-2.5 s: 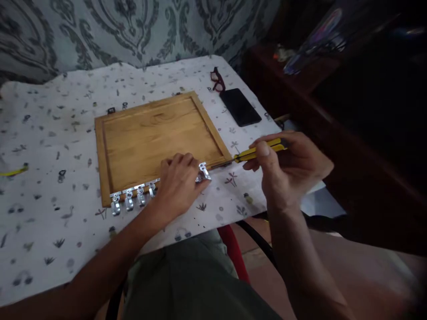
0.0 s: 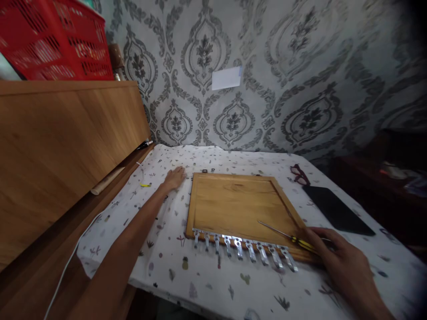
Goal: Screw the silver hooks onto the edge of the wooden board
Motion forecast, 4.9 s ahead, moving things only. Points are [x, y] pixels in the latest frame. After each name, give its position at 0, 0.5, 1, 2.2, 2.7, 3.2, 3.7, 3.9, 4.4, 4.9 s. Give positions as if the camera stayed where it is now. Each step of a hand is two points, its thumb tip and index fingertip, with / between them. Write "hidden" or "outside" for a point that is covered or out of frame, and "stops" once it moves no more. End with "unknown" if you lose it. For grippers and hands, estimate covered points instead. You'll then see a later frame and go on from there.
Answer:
small screw: hidden hidden hidden hidden outside [317, 319] [300, 253] [296, 250] [287, 248] [286, 249]
left hand: [186, 177]/[184, 171] [186, 173]/[184, 168] [184, 172]/[183, 170] outside/[255, 312] outside [312, 313]/outside [295, 281]/[275, 248] [296, 279]/[276, 251] [292, 276]/[276, 255] [291, 271]/[278, 256]

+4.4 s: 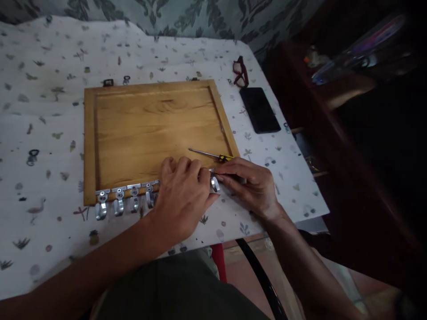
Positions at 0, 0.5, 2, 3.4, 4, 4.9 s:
yellow and black screwdriver: [220, 158] [220, 158] [223, 159] [304, 191] [279, 173] [275, 173]
right hand: [217, 176]/[213, 174] [217, 176]/[210, 175] [231, 173]/[236, 155] unknown

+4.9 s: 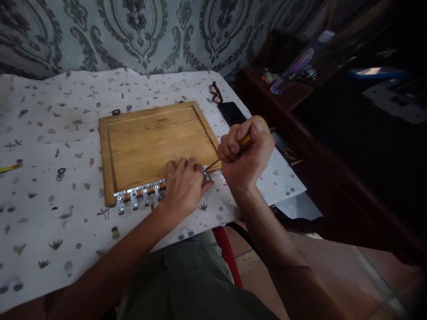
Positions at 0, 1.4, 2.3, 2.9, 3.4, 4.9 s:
yellow and black screwdriver: [232, 150] [235, 152] [232, 152] [224, 156] [218, 155] [227, 159]
right hand: [253, 118]/[244, 143] [264, 116]/[249, 143] [261, 118]/[242, 143] [247, 140]/[225, 136] [235, 139]/[217, 132] [240, 143]/[221, 135]

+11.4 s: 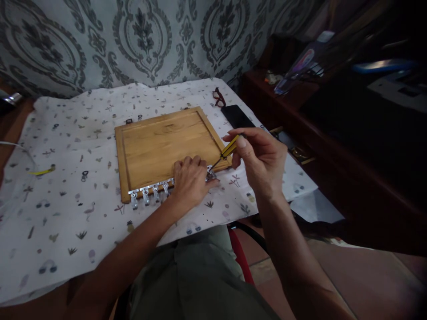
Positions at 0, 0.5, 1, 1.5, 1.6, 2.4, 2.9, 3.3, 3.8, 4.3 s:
right hand: [237, 137]/[229, 134] [235, 139]/[232, 137] [231, 141]/[225, 133] [229, 145]/[228, 132] [228, 145]/[227, 130] [220, 147]/[220, 136] [215, 151]/[229, 150] [216, 153]/[221, 137] [210, 153]/[218, 138] [213, 137]/[215, 135]

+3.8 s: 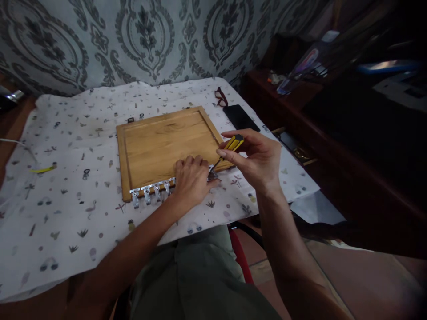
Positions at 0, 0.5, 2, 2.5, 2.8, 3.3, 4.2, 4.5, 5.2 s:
yellow and black screwdriver: [227, 151] [230, 151] [227, 154] [226, 156] [230, 158] [233, 161] [243, 156] [219, 156] [214, 160]
right hand: [213, 152]/[220, 137] [216, 136]/[218, 134] [219, 158]/[216, 140] [214, 159]/[214, 137] [213, 163]/[215, 138] [214, 168]/[216, 142] [227, 156]/[229, 154] [216, 160]/[208, 154] [231, 174]/[223, 172]

